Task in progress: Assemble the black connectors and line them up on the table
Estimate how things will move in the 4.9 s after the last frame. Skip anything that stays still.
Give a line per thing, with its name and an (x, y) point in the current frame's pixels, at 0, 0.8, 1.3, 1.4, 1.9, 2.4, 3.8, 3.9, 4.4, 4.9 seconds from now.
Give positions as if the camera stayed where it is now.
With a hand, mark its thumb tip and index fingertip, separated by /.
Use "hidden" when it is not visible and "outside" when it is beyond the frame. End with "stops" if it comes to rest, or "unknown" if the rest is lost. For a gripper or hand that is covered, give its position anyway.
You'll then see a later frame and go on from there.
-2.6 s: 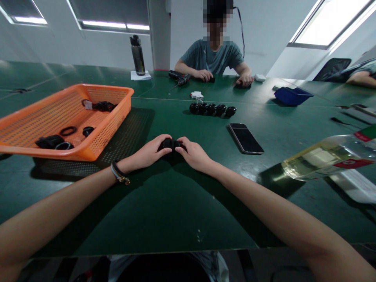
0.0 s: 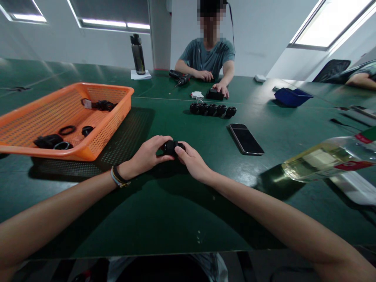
black connector: (173, 147) (175, 147) (175, 148) (175, 148) (176, 149) (176, 147) (176, 143) (174, 142) (177, 150) (178, 153)
left hand: (176, 159)/(173, 143) (175, 150)/(171, 154) (177, 155)/(176, 146) (177, 156)/(175, 146) (179, 157)/(174, 147) (175, 149)/(172, 156) (174, 140)/(174, 152) (167, 134)/(172, 152) (176, 137)/(179, 155) (171, 142)/(177, 155)
right hand: (175, 147)/(171, 147) (173, 157)/(173, 142) (175, 155)/(175, 144) (175, 154)/(175, 144) (176, 151)/(174, 147) (175, 157)/(174, 142) (174, 147)/(175, 141) (172, 147)/(173, 139) (184, 145)/(180, 146) (184, 147)/(180, 148)

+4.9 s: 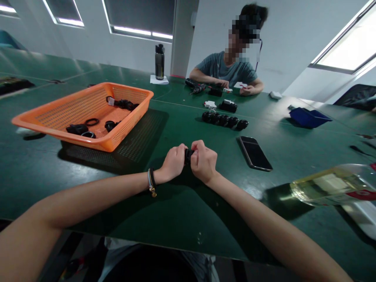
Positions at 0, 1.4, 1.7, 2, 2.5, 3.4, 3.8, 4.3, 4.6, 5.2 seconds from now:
left hand: (182, 145)/(186, 157) (188, 142)/(187, 159) (184, 152)/(187, 159) (183, 151)/(188, 157) (187, 147)/(189, 159) (184, 159)/(187, 158) (184, 153)/(184, 156) (185, 148)/(186, 159) (188, 147)/(188, 159) (184, 148)/(188, 160)

